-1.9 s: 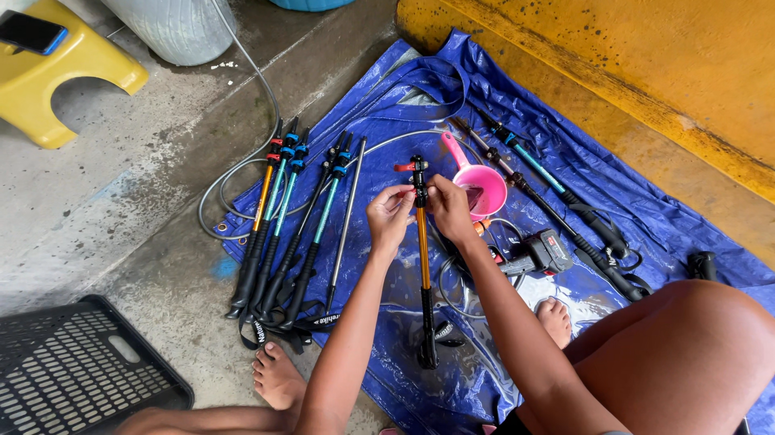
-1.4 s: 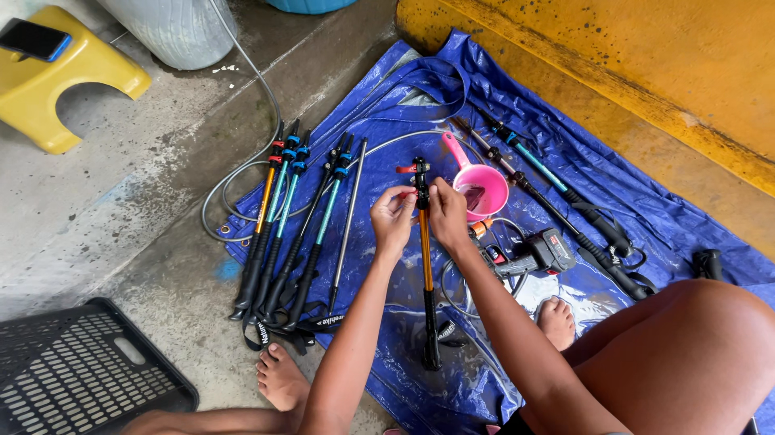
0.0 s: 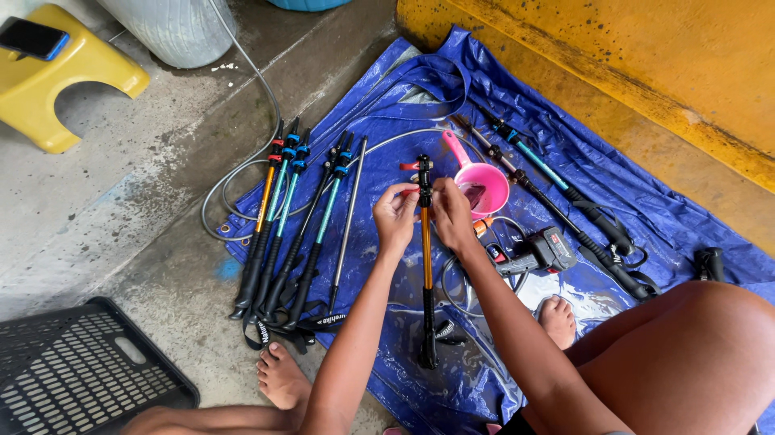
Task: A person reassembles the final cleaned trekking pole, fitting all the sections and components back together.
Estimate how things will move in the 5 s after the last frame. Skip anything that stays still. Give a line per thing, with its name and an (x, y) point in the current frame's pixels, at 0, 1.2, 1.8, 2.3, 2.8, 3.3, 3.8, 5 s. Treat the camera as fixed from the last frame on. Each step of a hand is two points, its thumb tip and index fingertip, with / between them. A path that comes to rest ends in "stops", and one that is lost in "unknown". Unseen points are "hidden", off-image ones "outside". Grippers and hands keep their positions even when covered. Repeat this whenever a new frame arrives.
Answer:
left hand: (416, 189)/(417, 186) (421, 191)/(420, 188) (421, 191)/(421, 187) (430, 203)/(394, 170) (436, 224)/(422, 187) (429, 211)/(412, 190) (425, 200)/(417, 171) (430, 207)/(425, 181)
right hand: (438, 191)/(432, 193) (440, 188)/(437, 198) (441, 194)/(434, 197) (422, 185)/(413, 168) (428, 185)/(427, 178) (410, 185)/(430, 171) (435, 176)/(429, 182) (438, 186)/(434, 187)

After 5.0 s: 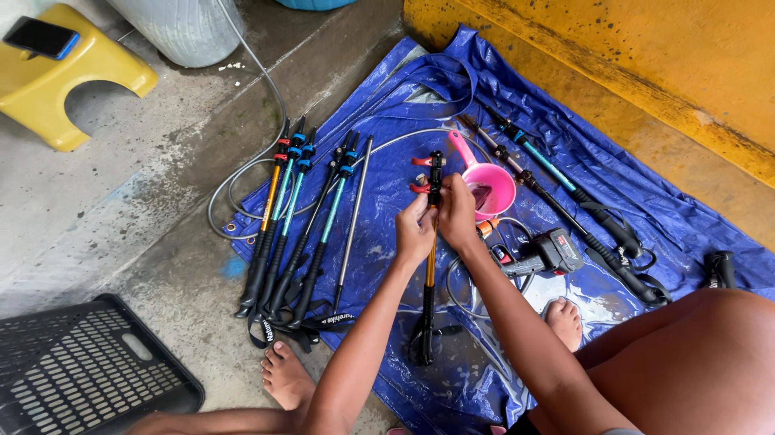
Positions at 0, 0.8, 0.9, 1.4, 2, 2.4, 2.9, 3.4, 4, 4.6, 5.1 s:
orange trekking pole with black grip and red clamps: (431, 260) (428, 259) (430, 259) (431, 264) (435, 262) (439, 267) (434, 267) (436, 270) (427, 264) (434, 266) (438, 275)
left hand: (436, 208)/(431, 181) (434, 204)/(426, 179) (433, 205)/(426, 181) (436, 208)/(430, 185) (439, 207)/(425, 179) (445, 217)/(427, 176) (446, 218)/(432, 179) (445, 217)/(434, 182) (435, 202)/(438, 195) (444, 221)/(425, 182) (442, 243)/(422, 210)
right hand: (444, 186)/(441, 188) (439, 190)/(441, 188) (440, 198)/(444, 181) (443, 191)/(446, 186) (441, 181)/(434, 170) (448, 186)/(437, 180) (438, 193)/(434, 182) (430, 194)/(434, 182) (437, 189)/(437, 186) (432, 196)/(428, 189) (429, 195)/(431, 183)

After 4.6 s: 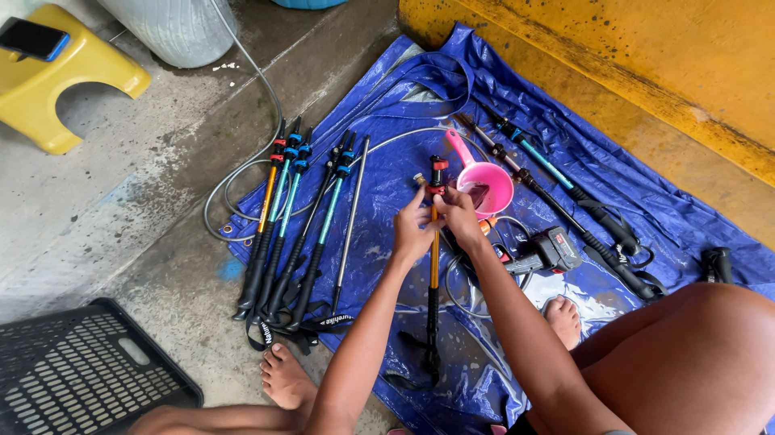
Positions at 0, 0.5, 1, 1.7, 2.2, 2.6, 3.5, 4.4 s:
orange trekking pole with black grip and red clamps: (435, 266) (438, 275) (407, 287) (423, 283) (421, 283) (421, 283) (421, 283) (427, 294)
silver lower pole shaft with black tip: (350, 226) (350, 226) (350, 226) (351, 215) (389, 236) (380, 199) (395, 167) (452, 97)
left hand: (444, 221)/(425, 182) (442, 243)/(422, 209) (400, 251)/(400, 249) (360, 253)/(348, 241) (396, 260)/(392, 247) (383, 210)/(390, 204) (401, 173)/(392, 166) (416, 205)/(420, 214)
right hand: (432, 195)/(428, 189) (428, 195)/(430, 182) (391, 209)/(385, 205) (413, 234)/(407, 216) (404, 225)/(379, 211) (400, 200)/(397, 183) (407, 233)/(407, 231) (435, 165)/(429, 155)

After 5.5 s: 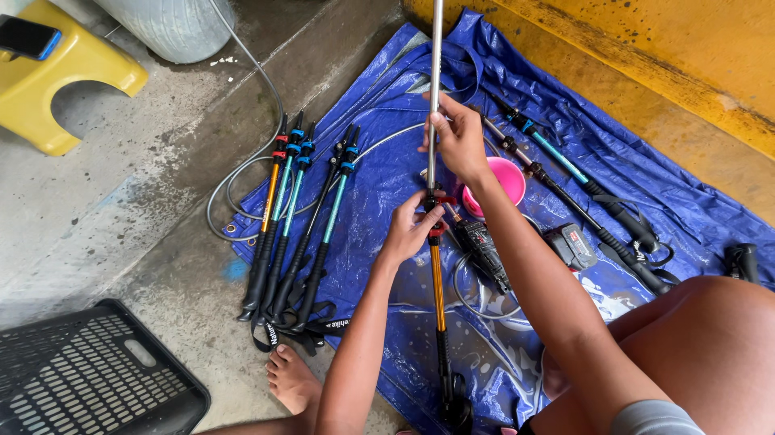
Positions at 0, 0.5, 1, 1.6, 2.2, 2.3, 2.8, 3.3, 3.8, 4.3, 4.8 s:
silver lower pole shaft with black tip: (436, 60) (420, 61) (442, 53) (425, 61) (421, 57) (423, 56) (420, 48) (433, 44) (440, 49) stops
left hand: (443, 206)/(444, 192) (450, 206)/(442, 186) (428, 211)/(435, 205) (427, 204)/(435, 219) (435, 212)/(452, 203) (437, 208)/(452, 200) (427, 200)/(434, 193) (430, 194)/(449, 200) (427, 187)/(445, 203) (426, 187)/(447, 201) (418, 185)/(430, 195)
right hand: (432, 112)/(423, 93) (423, 123)/(416, 124) (440, 122)/(432, 124) (431, 128)/(423, 127) (426, 127)/(421, 123) (429, 126)/(424, 121) (426, 154)/(424, 152) (434, 154)/(427, 156) (435, 152)/(428, 154) (436, 149)/(429, 151) (439, 146)/(431, 149)

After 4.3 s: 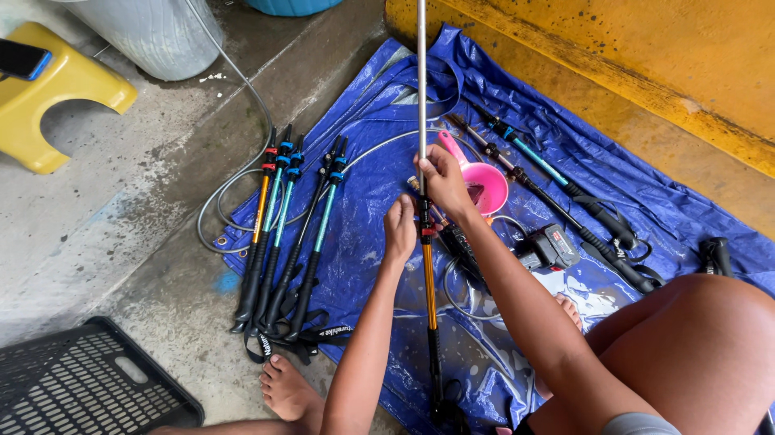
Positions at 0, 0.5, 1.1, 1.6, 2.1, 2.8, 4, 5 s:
silver lower pole shaft with black tip: (421, 63) (425, 62) (424, 61) (432, 59) (433, 61) (416, 60) (413, 64) (428, 77)
left hand: (412, 194)/(432, 207) (405, 193)/(416, 202) (417, 200)/(424, 197) (435, 211)/(433, 201) (429, 211)/(414, 192) (430, 214)/(412, 189) (432, 202)/(425, 190) (435, 200)/(430, 187)
right hand: (420, 158)/(414, 160) (423, 155)/(416, 158) (421, 158)/(414, 160) (426, 155)/(420, 160) (421, 160)/(419, 163) (418, 174)/(418, 178) (418, 131)/(412, 143) (427, 124)/(424, 149)

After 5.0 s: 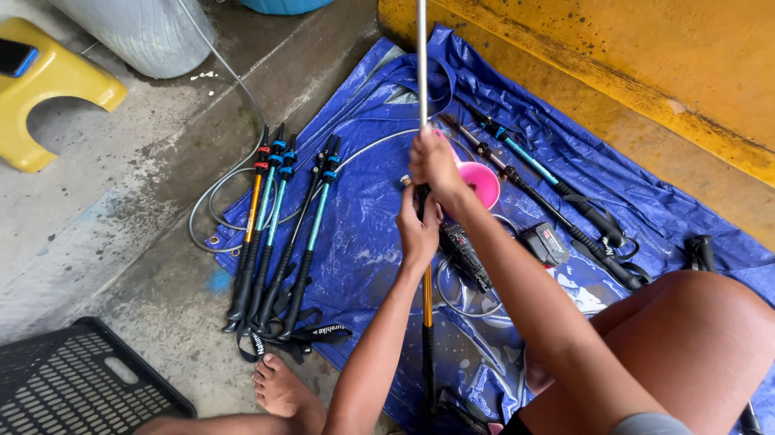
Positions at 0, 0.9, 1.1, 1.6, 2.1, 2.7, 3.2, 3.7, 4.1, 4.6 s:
orange trekking pole with black grip and red clamps: (427, 297) (429, 290) (429, 290) (430, 292) (425, 289) (422, 285) (426, 277) (428, 277) stops
silver lower pole shaft with black tip: (423, 75) (416, 106) (410, 136) (424, 146) (414, 161) (416, 161) (410, 155) (409, 155) (405, 156) (413, 156)
left hand: (429, 197)/(425, 184) (426, 194)/(425, 182) (420, 196)/(418, 183) (430, 197)/(427, 186) (425, 194)/(419, 185) (427, 196)/(416, 181) (424, 189)/(385, 174) (407, 191)/(389, 180) (410, 189)/(389, 174) (419, 187)/(401, 174)
right hand: (422, 122)/(418, 147) (411, 124)/(406, 141) (403, 154)/(414, 167) (418, 112)/(414, 134) (409, 123)/(401, 135) (411, 163)/(405, 179) (410, 178)/(416, 160) (420, 182)/(413, 175) (418, 180)/(413, 171) (428, 178)/(423, 182)

